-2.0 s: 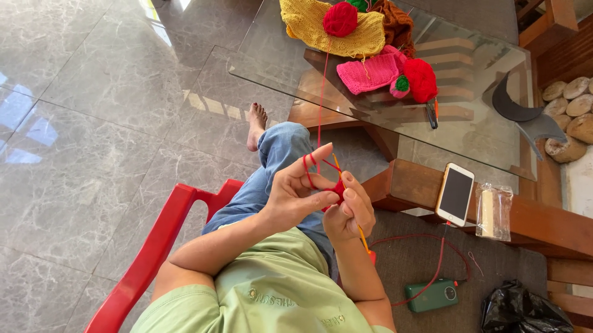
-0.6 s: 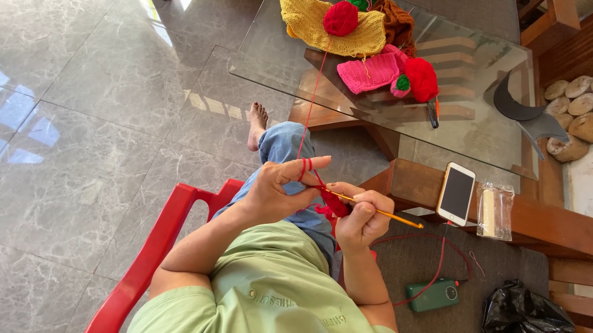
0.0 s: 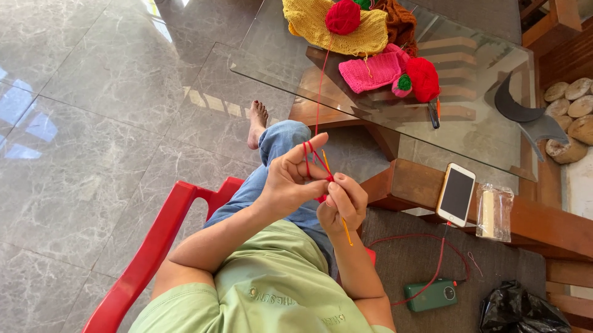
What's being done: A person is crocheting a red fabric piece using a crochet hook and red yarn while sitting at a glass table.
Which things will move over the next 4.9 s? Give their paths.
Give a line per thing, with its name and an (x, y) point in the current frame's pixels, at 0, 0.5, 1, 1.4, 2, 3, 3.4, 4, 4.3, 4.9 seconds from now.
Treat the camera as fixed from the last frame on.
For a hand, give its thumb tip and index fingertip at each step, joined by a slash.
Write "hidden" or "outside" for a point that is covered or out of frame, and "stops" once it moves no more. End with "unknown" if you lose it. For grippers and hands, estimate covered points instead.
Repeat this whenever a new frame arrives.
orange crochet hook: (338, 198) (362, 222) (357, 199) (340, 199) (357, 197) (384, 202) (364, 200) (349, 198) (353, 198) (369, 199)
red crocheted strip: (326, 192) (335, 199) (329, 199) (327, 195) (330, 199) (320, 212) (337, 197) (329, 205) (334, 194) (315, 191)
left hand: (331, 186)/(326, 136) (326, 191)/(324, 140) (334, 201)/(335, 152) (337, 192)/(333, 143) (328, 196)/(329, 149) (323, 200)/(339, 183) (341, 205)/(340, 156) (343, 191)/(333, 138) (334, 194)/(334, 152) (319, 186)/(327, 152)
right hand: (328, 200)/(332, 186) (353, 219)/(353, 207) (362, 194)/(353, 192) (333, 195)/(335, 185) (362, 204)/(352, 190) (389, 200)/(373, 202) (366, 199)/(353, 191) (343, 201)/(343, 186) (354, 203)/(345, 189) (374, 203)/(359, 192)

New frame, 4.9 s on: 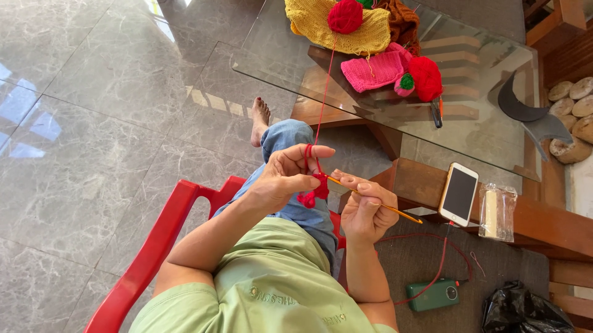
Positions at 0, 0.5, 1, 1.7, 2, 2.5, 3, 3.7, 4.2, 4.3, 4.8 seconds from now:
orange crochet hook: (371, 198) (372, 210) (369, 216) (372, 204) (361, 191) (374, 183) (358, 196) (308, 201) (340, 197) (346, 198) (332, 199)
red crocheted strip: (317, 190) (311, 201) (323, 197) (316, 201) (335, 192) (336, 201) (328, 204) (293, 204) (300, 196) (299, 200) (268, 201)
left hand: (321, 185)/(328, 150) (317, 199)/(326, 169) (326, 190)/(330, 157) (328, 196)/(323, 168) (344, 189)/(319, 131) (317, 167)/(315, 128) (297, 163)/(276, 170) (305, 192)/(298, 129) (299, 198)/(311, 146) (296, 201)/(310, 145) (273, 196)/(311, 164)
right hand: (376, 202)/(361, 191) (376, 216)/(361, 203) (368, 222)/(357, 204) (381, 212)/(366, 199) (370, 195)/(359, 183) (388, 186)/(372, 180) (365, 197)/(350, 190) (301, 196)/(302, 185) (350, 198)/(335, 194) (354, 199)/(340, 196) (343, 201)/(326, 198)

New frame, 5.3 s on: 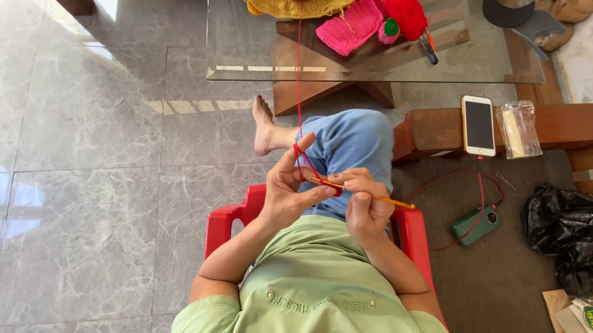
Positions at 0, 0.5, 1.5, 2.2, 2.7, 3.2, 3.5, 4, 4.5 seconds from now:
orange crochet hook: (362, 192) (361, 193) (350, 163) (349, 145) (371, 146) (376, 137) (370, 137) (363, 140) (386, 142)
red crocheted strip: (332, 189) (325, 202) (323, 171) (323, 184) (327, 169) (334, 171) (326, 168) (323, 169) (369, 172)
left hand: (336, 196)/(310, 136) (329, 202)/(322, 149) (321, 173)/(312, 144) (338, 136)/(340, 134) (293, 124)/(290, 112) (306, 182)/(313, 173) (296, 174)/(296, 174) (280, 164)/(288, 151) (371, 171)/(370, 168)
right hand: (363, 193)/(347, 188) (366, 199)/(348, 188) (350, 157)/(332, 162) (358, 133)/(346, 146) (378, 136)/(369, 143) (380, 129)/(374, 139) (372, 130)/(368, 142) (364, 134)/(359, 148) (393, 135)/(382, 147)

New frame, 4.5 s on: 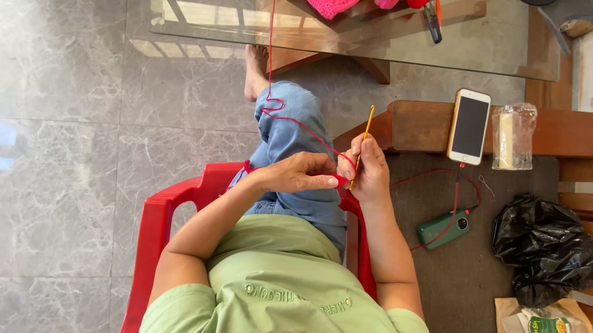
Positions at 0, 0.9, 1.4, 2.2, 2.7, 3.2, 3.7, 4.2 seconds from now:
orange crochet hook: (361, 148) (368, 159) (371, 182) (429, 169) (425, 119) (413, 102) (417, 92) (415, 93)
red crocheted strip: (335, 181) (317, 180) (311, 197) (363, 187) (371, 151) (361, 139) (360, 125) (358, 124)
left hand: (336, 182)/(337, 176) (325, 159)/(329, 132) (304, 200)/(321, 174) (365, 215)/(316, 191) (324, 120)/(347, 114) outside outside outside
right hand: (370, 140)/(356, 152) (381, 154)/(372, 156) (383, 172)/(372, 178) (448, 155)/(425, 168) (438, 107)/(420, 115) (423, 87)/(408, 100) (430, 78)/(415, 90) (428, 79)/(413, 91)

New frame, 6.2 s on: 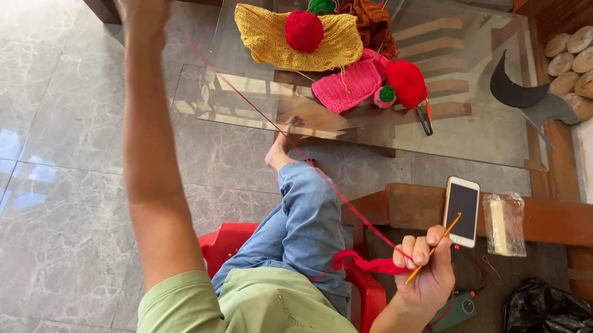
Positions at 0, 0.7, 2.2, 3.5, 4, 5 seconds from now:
orange crochet hook: (434, 248) (389, 281) outside (413, 298) (393, 311) (412, 299)
red crocheted strip: (367, 264) (345, 321) outside (353, 283) (356, 285) (333, 285)
right hand: (446, 243)/(431, 246) (404, 276)/(389, 278) outside (418, 301)/(412, 295) (389, 301)/(389, 296) (418, 300)/(410, 290)

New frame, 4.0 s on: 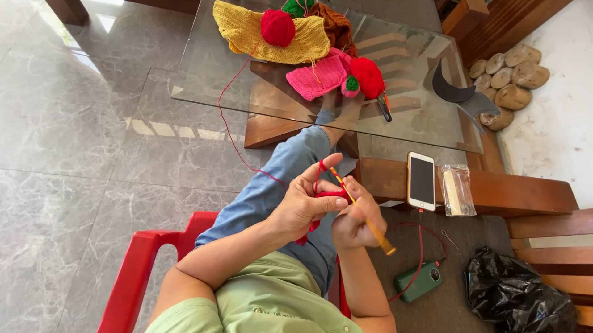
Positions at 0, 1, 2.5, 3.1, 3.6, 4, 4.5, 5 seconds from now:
orange crochet hook: (360, 209) (373, 189) (375, 224) (362, 194) (372, 194) (369, 203) (371, 204) (378, 209)
red crocheted strip: (328, 198) (308, 200) (305, 193) (314, 197) (331, 202) (336, 220) (326, 213) (334, 220)
left hand: (347, 206)/(337, 156) (327, 215)/(337, 176) (323, 205)/(330, 176) (333, 210)/(337, 176) (325, 198)/(326, 186) (310, 166)/(311, 148) (318, 212)/(299, 106) (292, 185)/(294, 176)
right hand: (356, 201)/(356, 199) (378, 187)/(371, 184) (374, 223)/(368, 219) (366, 191)/(361, 195) (361, 192)/(357, 189) (369, 203)/(363, 199) (368, 204)/(363, 197) (373, 207)/(368, 201)

